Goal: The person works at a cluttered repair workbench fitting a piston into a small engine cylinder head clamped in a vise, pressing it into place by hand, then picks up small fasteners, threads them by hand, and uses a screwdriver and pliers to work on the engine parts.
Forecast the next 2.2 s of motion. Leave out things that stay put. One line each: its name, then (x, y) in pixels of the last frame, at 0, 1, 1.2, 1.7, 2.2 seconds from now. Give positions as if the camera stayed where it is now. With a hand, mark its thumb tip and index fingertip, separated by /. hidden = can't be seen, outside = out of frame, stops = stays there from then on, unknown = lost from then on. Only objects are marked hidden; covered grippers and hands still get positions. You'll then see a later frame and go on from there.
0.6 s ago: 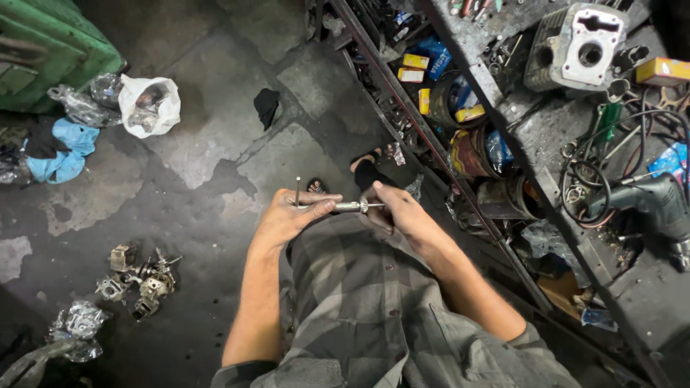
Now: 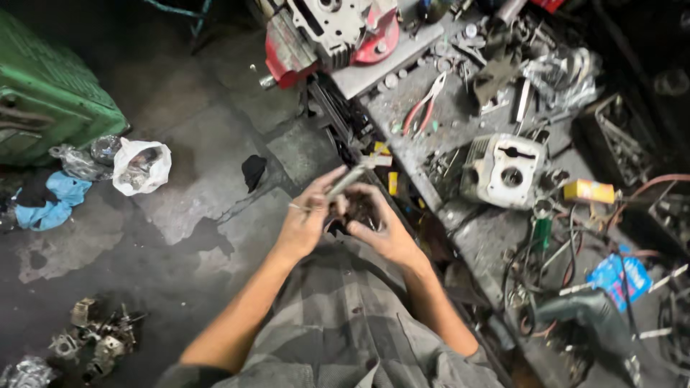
metal T-handle tool: (336, 189) (372, 55) (362, 52) (360, 62) (356, 60)
left hand: (327, 201)/(341, 173) (292, 110)/(287, 105) (266, 77)/(263, 74) (314, 38)/(322, 27) (316, 49)/(322, 48)
right hand: (348, 227)/(350, 193) (362, 56)/(361, 39) (363, 56)/(364, 40) (382, 76)/(368, 50) (372, 86)/(354, 78)

